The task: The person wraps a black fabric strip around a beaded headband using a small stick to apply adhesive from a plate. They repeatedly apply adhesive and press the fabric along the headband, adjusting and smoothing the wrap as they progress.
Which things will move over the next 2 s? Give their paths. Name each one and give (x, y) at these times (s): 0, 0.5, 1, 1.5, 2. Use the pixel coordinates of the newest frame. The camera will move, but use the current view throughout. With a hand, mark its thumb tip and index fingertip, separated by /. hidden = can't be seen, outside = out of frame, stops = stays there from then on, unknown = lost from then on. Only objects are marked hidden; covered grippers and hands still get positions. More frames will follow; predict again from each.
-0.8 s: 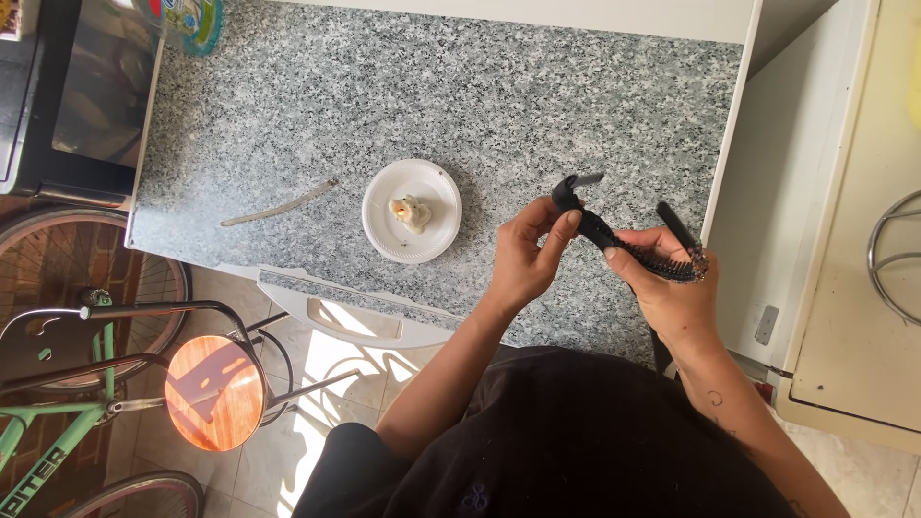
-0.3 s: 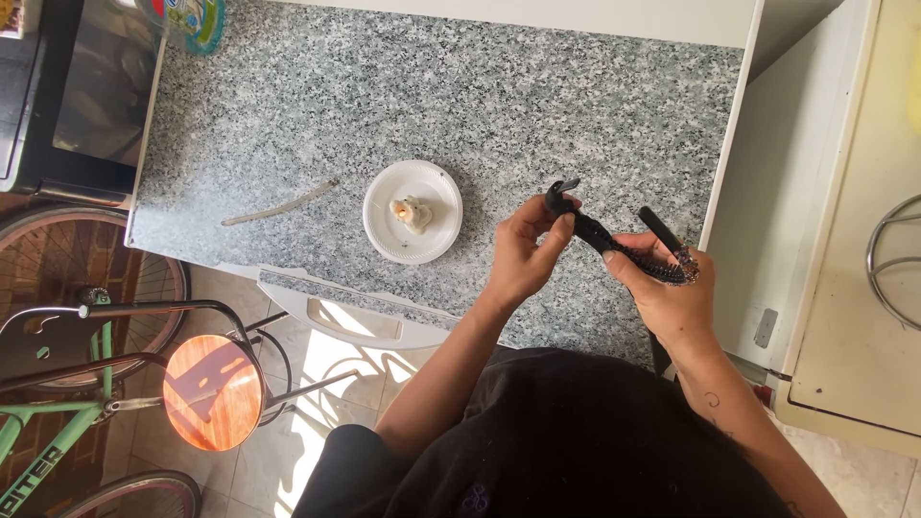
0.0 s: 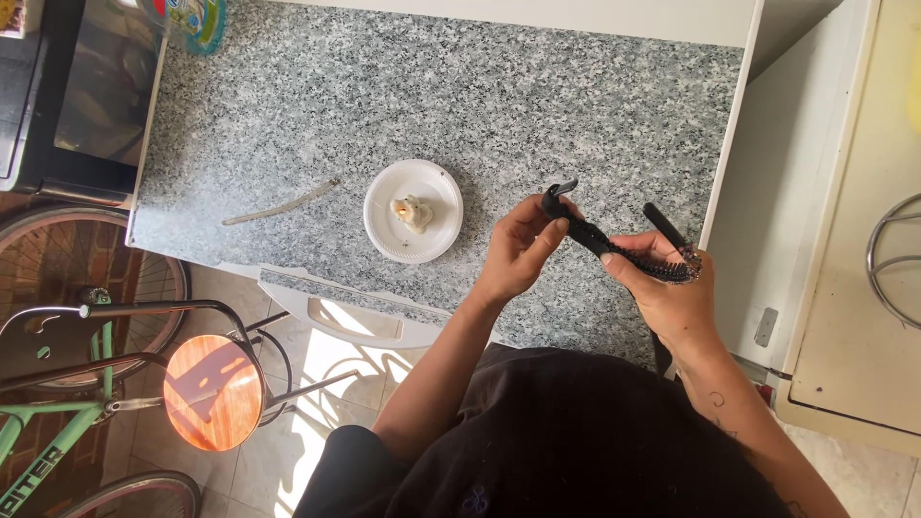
black toothed beaded headband: (610, 248) (613, 245) (599, 229) (598, 234) (597, 243)
black fabric strip: (584, 232) (590, 229) (595, 236) (596, 267) (583, 272)
left hand: (568, 222)/(575, 203) (574, 217)/(577, 199) (578, 194)/(586, 185) (588, 203)/(591, 190) (587, 204)/(597, 199)
right hand: (600, 257)/(617, 243) (604, 253)/(621, 239) (672, 222)/(693, 191) (632, 254)/(649, 243) (613, 263)/(632, 261)

